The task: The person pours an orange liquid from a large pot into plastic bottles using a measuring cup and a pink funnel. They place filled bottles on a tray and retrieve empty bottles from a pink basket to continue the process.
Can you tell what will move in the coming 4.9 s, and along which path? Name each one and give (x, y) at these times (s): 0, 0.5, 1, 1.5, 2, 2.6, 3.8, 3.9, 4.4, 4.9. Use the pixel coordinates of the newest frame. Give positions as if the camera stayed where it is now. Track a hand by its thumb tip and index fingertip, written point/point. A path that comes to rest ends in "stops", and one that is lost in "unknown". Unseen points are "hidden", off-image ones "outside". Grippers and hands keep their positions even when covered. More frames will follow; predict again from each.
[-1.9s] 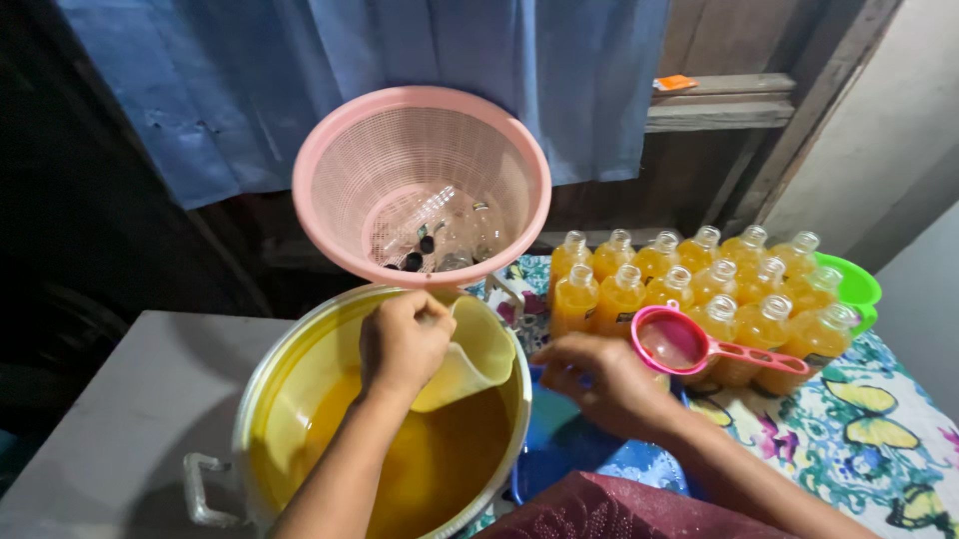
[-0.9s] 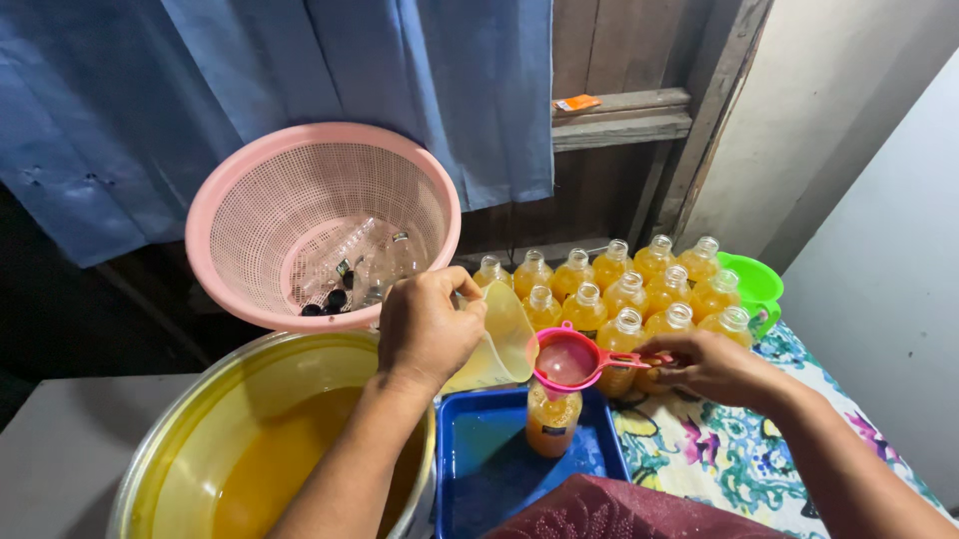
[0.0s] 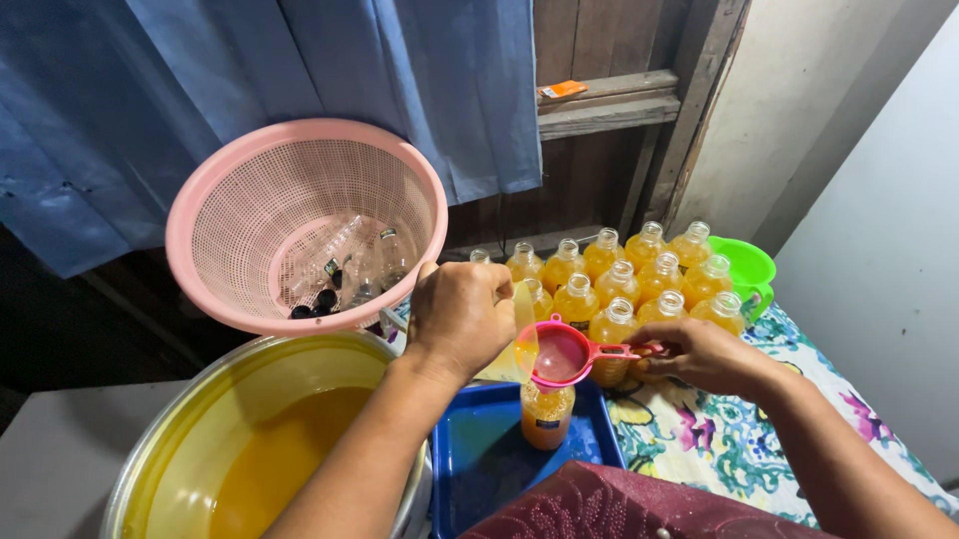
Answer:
translucent measuring cup: (506, 335) (507, 336) (507, 336) (507, 337) (508, 336) (508, 337) (482, 323) (479, 324) (478, 318) (496, 301)
left hand: (502, 295)/(508, 298) (506, 297)/(514, 300) (509, 294)/(515, 301) (510, 296)/(518, 301) (515, 298)/(519, 304) (516, 301)/(519, 309) (521, 305)/(528, 311) (521, 309)/(527, 312) (536, 318)/(531, 330) (552, 321)/(546, 330)
right hand: (635, 368)/(626, 346) (635, 369)/(626, 347) (633, 370)/(624, 346) (635, 370)/(625, 346) (634, 369)/(625, 344) (633, 369)/(625, 346) (637, 369)/(621, 342) (636, 371)/(620, 343) (629, 372)/(622, 350) (621, 364)/(617, 319)

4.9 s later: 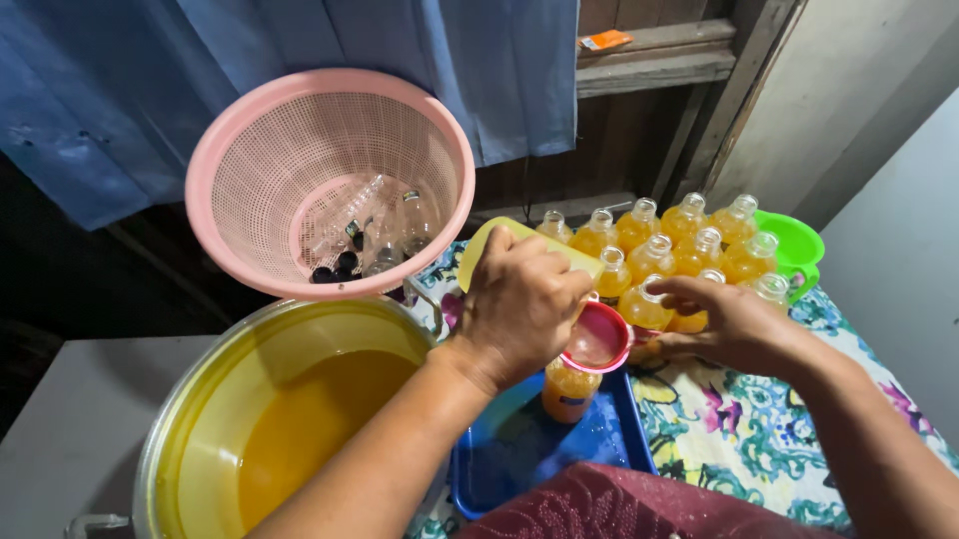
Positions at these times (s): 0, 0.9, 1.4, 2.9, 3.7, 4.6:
translucent measuring cup: (524, 269) (510, 286) (498, 284) (564, 305) (608, 298) (550, 332)
small red strainer: (595, 337) (661, 378) (582, 439) (491, 451) stops
pink funnel: (593, 340) (660, 389) (583, 440) (562, 438) stops
clear plastic bottle: (571, 389) (571, 389) (571, 389) (716, 359) (695, 357) (657, 358)
left hand: (585, 294)/(578, 303) (473, 252)/(471, 251) (458, 257)/(457, 257) (530, 277)/(527, 274) (574, 273)/(569, 275) (515, 308)/(505, 304)
right hand: (649, 339)/(647, 291) (686, 375)/(669, 362) (606, 423)/(605, 400) (717, 331)/(738, 303) (698, 349)/(687, 312) (591, 312)/(583, 293)

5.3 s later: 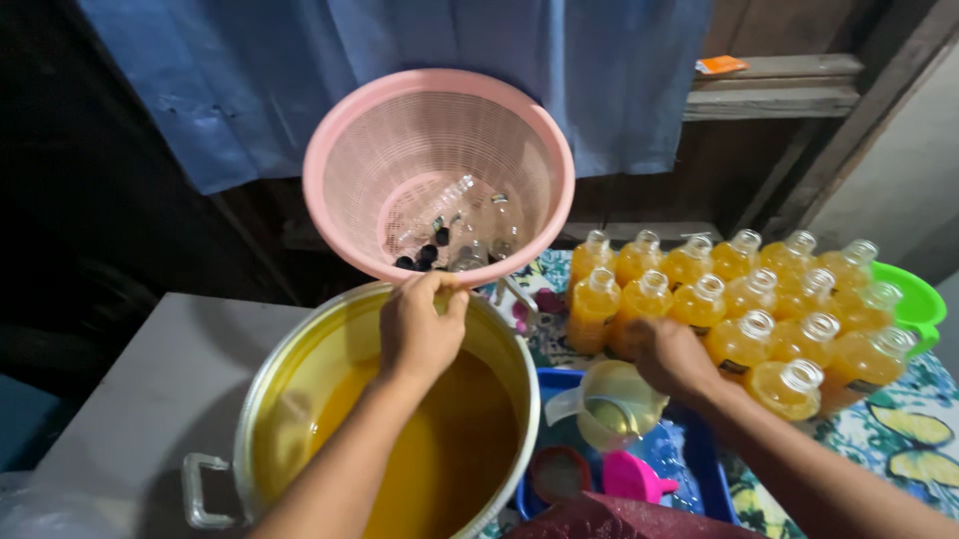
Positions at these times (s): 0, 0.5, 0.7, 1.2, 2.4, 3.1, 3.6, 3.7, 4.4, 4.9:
clear plastic bottle: (502, 228) (502, 228) (497, 215) (502, 217) (562, 255) (694, 430) (698, 446) (703, 449) (716, 451) (716, 451)
left hand: (462, 295)/(453, 287) (460, 267)/(442, 240) (460, 274)/(445, 259) (467, 271)/(446, 266) (571, 273)/(549, 202) (635, 417)/(617, 373) (603, 456)/(596, 445) (600, 485)/(587, 480) (629, 516)/(628, 527) (667, 502)/(662, 499)
right hand: (630, 343)/(628, 332) (482, 258)/(492, 236) (493, 245)/(504, 217) (489, 238)/(526, 203) (573, 283)/(588, 224) (699, 417)/(716, 381) (691, 428)/(731, 371) (708, 425)/(752, 376) (653, 506)/(662, 492) (707, 510)/(715, 519)

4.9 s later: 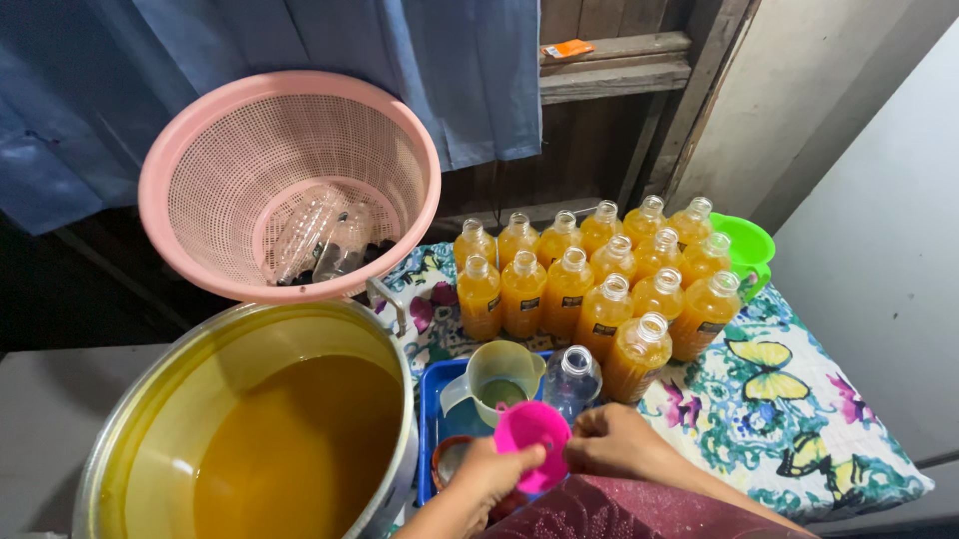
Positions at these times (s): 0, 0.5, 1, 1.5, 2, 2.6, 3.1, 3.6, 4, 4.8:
translucent measuring cup: (502, 382) (502, 382) (502, 382) (502, 382) (502, 382) (490, 380) (465, 372) (496, 335) (365, 360) (361, 428)
small red strainer: (454, 460) (454, 460) (454, 460) (476, 459) (474, 465) (474, 465) (485, 475) (546, 435) (511, 416) (514, 414)
pink funnel: (532, 445) (591, 342) (618, 321) (589, 339) stops
left hand: (541, 450)/(540, 448) (567, 322)/(564, 313) (538, 445)/(508, 467) (535, 475)/(500, 488) (480, 384)/(458, 360) (462, 408)/(450, 410) (452, 392)/(448, 382) (438, 332)/(440, 345) (333, 397)/(346, 405) (387, 426)/(402, 440)
right hand: (569, 450)/(579, 456) (606, 319)/(596, 297) (643, 312)/(637, 309) (633, 290)/(637, 287) (654, 352)/(645, 338) (533, 473)/(518, 447) (550, 483)/(539, 471) (657, 427)/(628, 423) (606, 406)/(575, 392) (597, 413)/(575, 398)

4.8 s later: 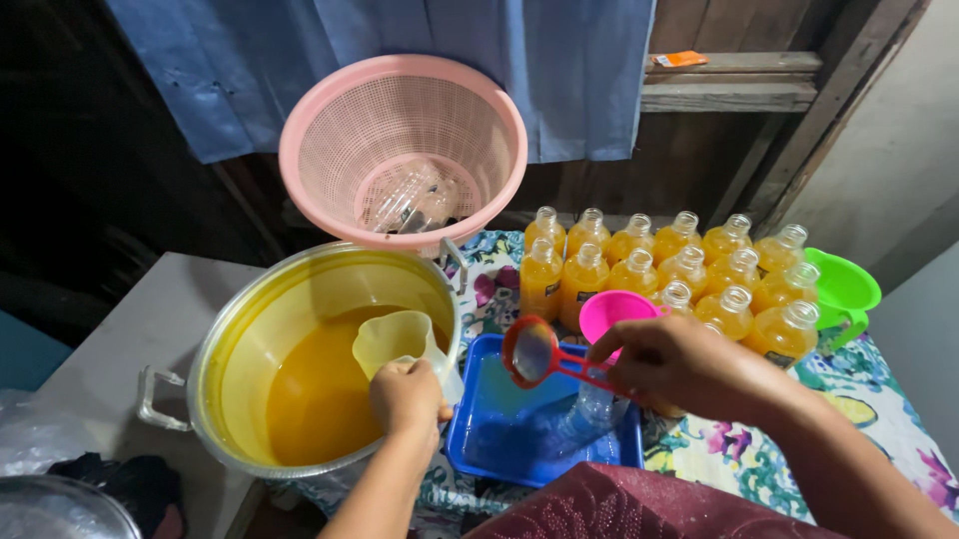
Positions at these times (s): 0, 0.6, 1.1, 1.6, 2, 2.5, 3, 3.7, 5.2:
translucent measuring cup: (405, 356) (423, 353) (423, 353) (423, 353) (423, 353) (423, 353) (423, 353) (423, 353) (384, 329)
small red strainer: (530, 350) (618, 281) (639, 328) (615, 323) (569, 325) (577, 322) (581, 316) (573, 315) (572, 316)
pink funnel: (617, 319) (617, 319) (617, 319) (617, 319) (570, 322) (578, 321) (578, 321) (573, 322) (567, 317)
clear plastic bottle: (599, 401) (599, 401) (599, 401) (591, 384) (556, 386) (556, 376) stops
left hand: (426, 359)/(436, 374) (610, 337)/(610, 359) (598, 358)/(603, 376) (573, 355)/(580, 365) (533, 364)/(538, 372) (554, 363)/(553, 377) (553, 332)/(545, 349) (537, 328)/(540, 314) (383, 340)/(390, 337)
right hand: (610, 377)/(594, 363) (616, 391)/(610, 367) (657, 413)/(667, 381) (585, 396)/(599, 358) (554, 398)/(560, 351) (603, 392)/(597, 404) (601, 387)/(585, 394) (666, 330)/(649, 350) (451, 330)/(450, 292)

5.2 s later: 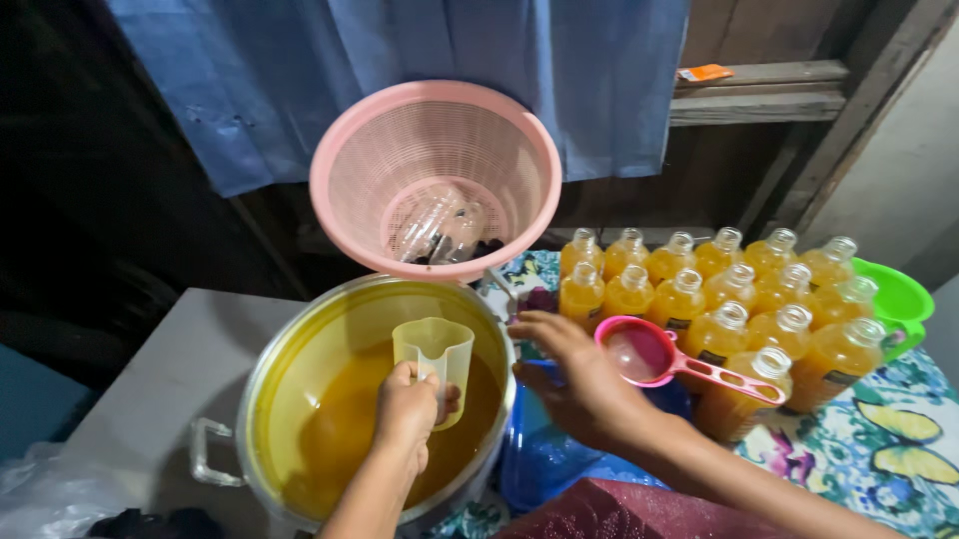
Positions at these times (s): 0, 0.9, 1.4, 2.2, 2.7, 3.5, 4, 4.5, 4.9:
translucent measuring cup: (433, 370) (342, 395) (353, 400) (420, 426) (438, 350) (542, 307) (568, 313) (570, 319) (572, 321)
large metal pot: (375, 404) (366, 398) (363, 396) (365, 398) (368, 379) stops
left hand: (432, 381)/(439, 378) (352, 416)/(358, 408) (367, 431)/(367, 427) (394, 418)/(394, 431) (411, 322)/(402, 347) (529, 267)/(511, 283) (567, 273)/(543, 283) (576, 283)/(552, 284) (577, 285)/(554, 285)
right hand: (521, 376)/(516, 334) (463, 404)/(465, 398) (463, 402)/(465, 393) (471, 394)/(465, 387) (608, 320)/(612, 305) (699, 379)/(688, 364) (696, 381)/(687, 367) (699, 386)/(688, 369) (699, 390)/(688, 369)

